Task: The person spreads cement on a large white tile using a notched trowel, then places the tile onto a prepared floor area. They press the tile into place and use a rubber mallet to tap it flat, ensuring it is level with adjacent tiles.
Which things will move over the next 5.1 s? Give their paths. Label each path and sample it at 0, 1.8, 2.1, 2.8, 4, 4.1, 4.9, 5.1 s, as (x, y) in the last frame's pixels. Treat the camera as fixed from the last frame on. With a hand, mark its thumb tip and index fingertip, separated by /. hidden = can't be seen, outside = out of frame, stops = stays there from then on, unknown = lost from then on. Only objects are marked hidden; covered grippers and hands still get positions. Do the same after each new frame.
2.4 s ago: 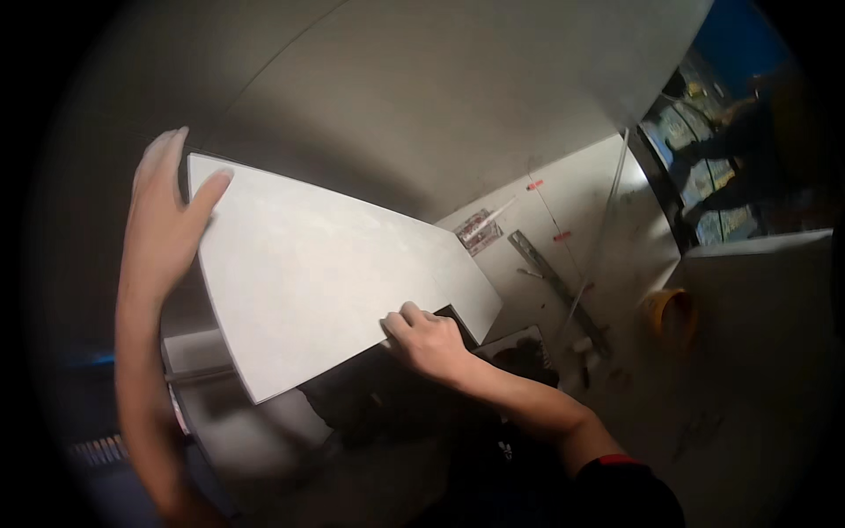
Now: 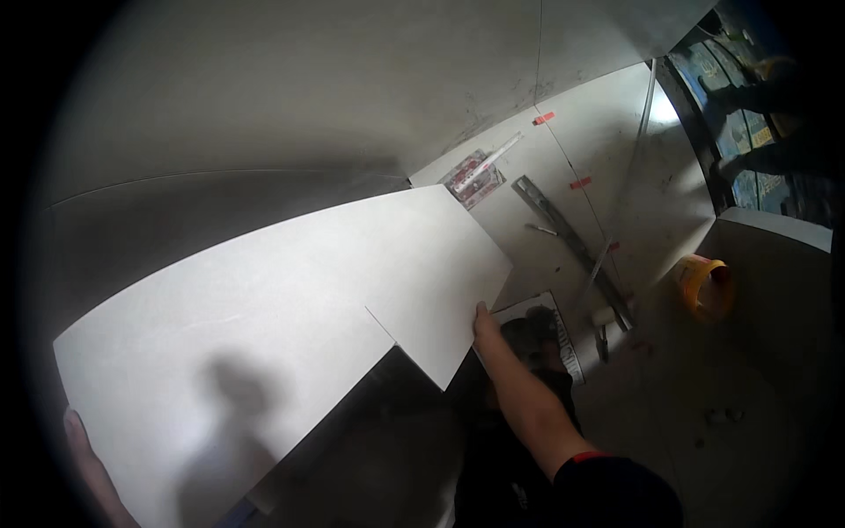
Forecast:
large white notched tile: (284, 330) (325, 343) (317, 358) (183, 388) (138, 426) (141, 424) (228, 284) (224, 285)
right hand: (481, 300)/(480, 314) (486, 303)/(491, 314) (475, 297)/(492, 299) (246, 246)/(258, 223) unknown

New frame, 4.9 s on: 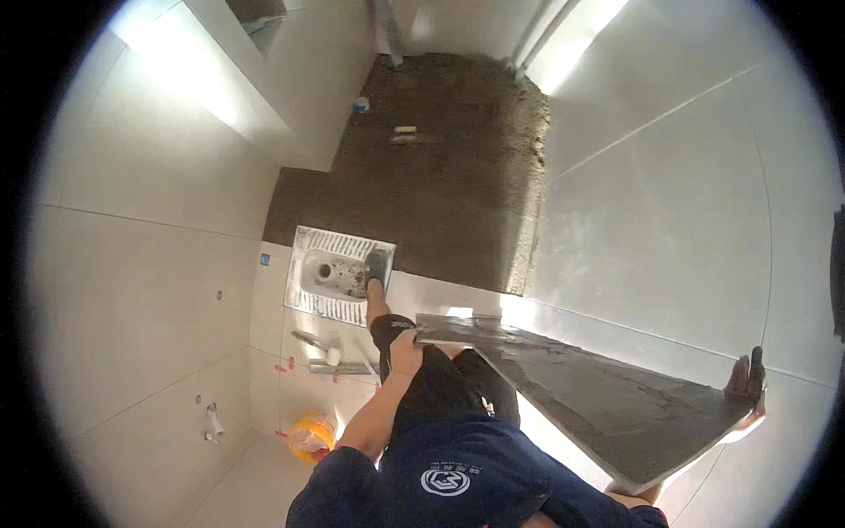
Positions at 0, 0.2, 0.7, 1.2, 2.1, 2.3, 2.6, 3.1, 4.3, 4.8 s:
large white notched tile: (581, 389) (582, 393) (582, 395) (590, 356) (546, 262) (539, 249) (526, 217) (375, 195) (465, 226) (457, 242)
left hand: (419, 338)/(416, 331) (419, 340)/(419, 331) (415, 349)/(419, 335) (416, 334)/(421, 323) (417, 293)/(415, 285) (423, 283)/(416, 277) (408, 274)/(398, 271) (350, 284)/(348, 286) unknown
right hand: (757, 376)/(758, 359) (758, 389)/(754, 360) (775, 407)/(748, 382) (610, 315)/(587, 314) (576, 272)/(578, 265) (573, 265)/(575, 256) (560, 241)/(561, 236) (462, 194)/(482, 194) (388, 177)/(403, 162) (376, 182)/(382, 174)

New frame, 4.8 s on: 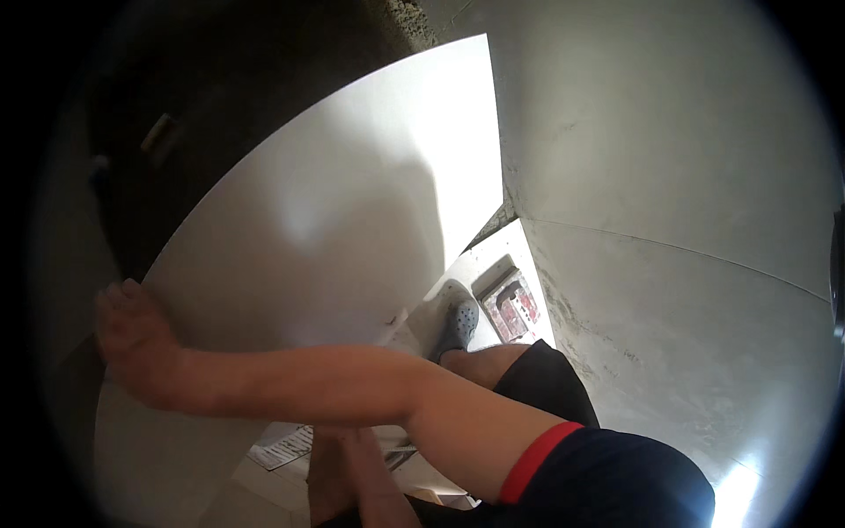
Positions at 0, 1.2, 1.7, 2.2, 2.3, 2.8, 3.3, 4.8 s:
large white notched tile: (323, 257) (345, 214) (350, 210) (350, 210) (352, 209) (351, 215) stops
right hand: (111, 360)/(102, 332) (145, 281)/(140, 263) (149, 262)/(149, 239) (158, 258)/(161, 235) (163, 254)/(166, 231) (170, 250)/(172, 234) (173, 245)/(179, 226) (194, 231)/(199, 214)

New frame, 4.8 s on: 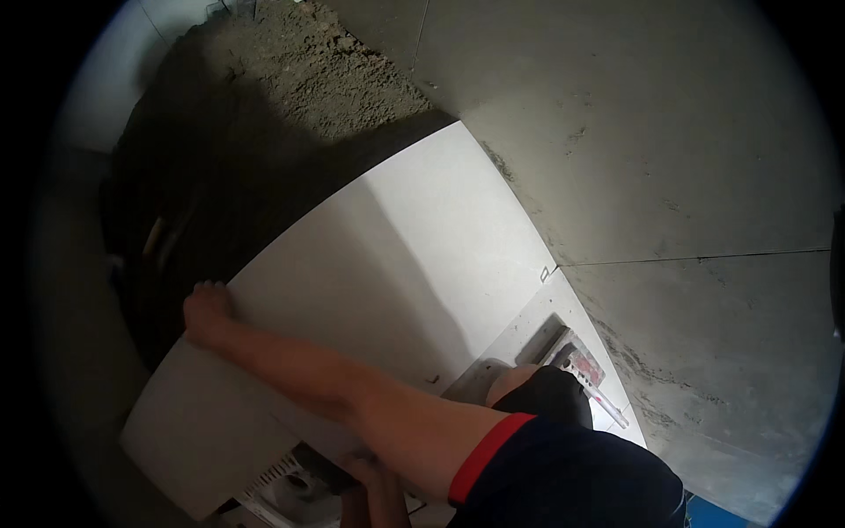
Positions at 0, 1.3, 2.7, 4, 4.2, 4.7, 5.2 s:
large white notched tile: (363, 304) (297, 362) (278, 368) (297, 353) stops
right hand: (196, 327)/(200, 310) (227, 315)/(235, 288) (237, 305)/(235, 268) (244, 286)/(245, 263) (244, 286)/(242, 257) (245, 287)/(238, 251) (246, 289)/(241, 258)

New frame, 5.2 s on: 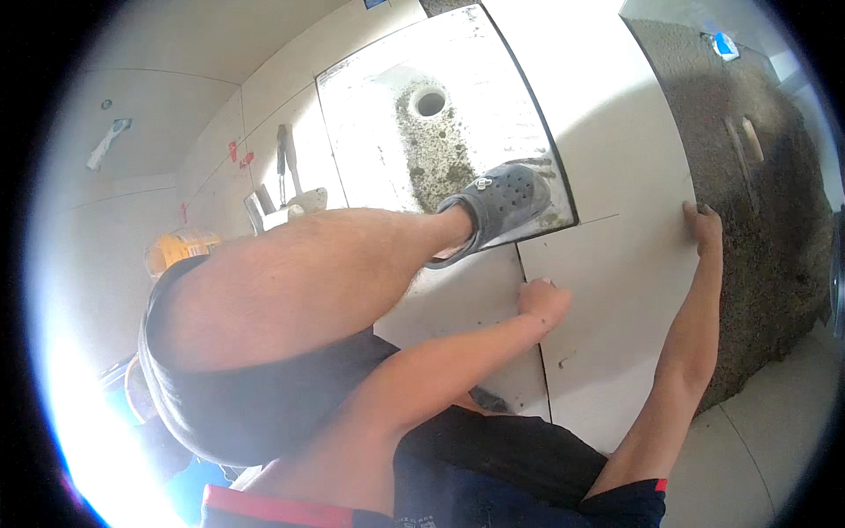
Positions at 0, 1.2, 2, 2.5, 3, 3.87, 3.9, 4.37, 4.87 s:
large white notched tile: (625, 222) (596, 227) (566, 256) (577, 246) (591, 226) (596, 225) (599, 228) (613, 243) (613, 243)
left hand: (555, 295)/(551, 296) (605, 208)/(594, 194) (517, 238)/(533, 183) (515, 242)/(533, 193) outside outside outside (546, 67)/(550, 59) (540, 100)/(570, 101)
right hand: (684, 203)/(701, 206) (681, 307)/(704, 307) (670, 279)/(700, 287) (669, 286)/(697, 294) (679, 302)/(703, 305) (675, 306)/(701, 305) (675, 307)/(701, 306) (695, 404)/(700, 416) (393, 509)/(393, 512)

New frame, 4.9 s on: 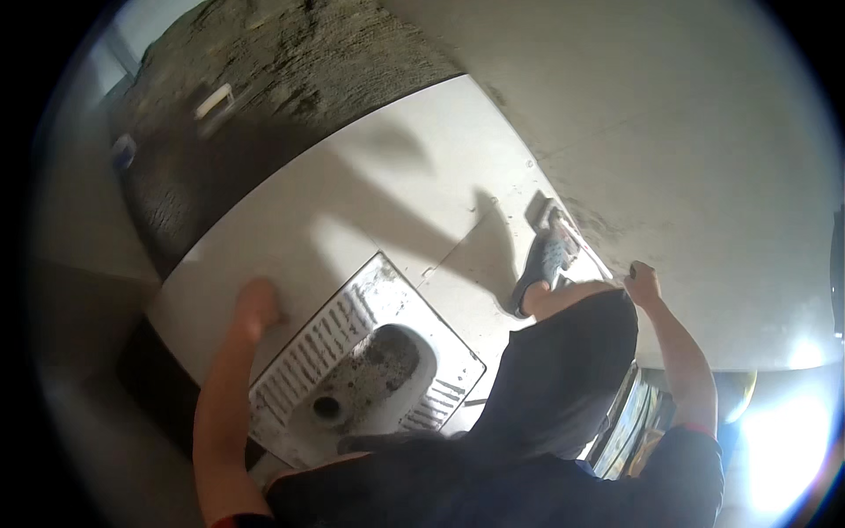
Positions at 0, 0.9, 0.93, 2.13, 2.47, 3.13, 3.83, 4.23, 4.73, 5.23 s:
white-headed rubber mallet: hidden hidden hidden (536, 437) (504, 238) (494, 159) (463, 126) (463, 113) (472, 125) (475, 142)
left hand: (286, 322)/(270, 295) (270, 314)/(253, 296) (269, 312)/(253, 294) (317, 246)/(302, 215) (399, 254)/(355, 207) (396, 267)/(376, 209) (405, 268)/(388, 207) stops
right hand: (630, 274)/(632, 273) (530, 371)/(535, 374) (532, 379)/(536, 381) (504, 471)/(508, 478) (507, 276)/(507, 258) (501, 179)/(500, 169) (478, 144)/(477, 134) (476, 134)/(474, 125) (486, 147)/(483, 139) (488, 164)/(486, 155)

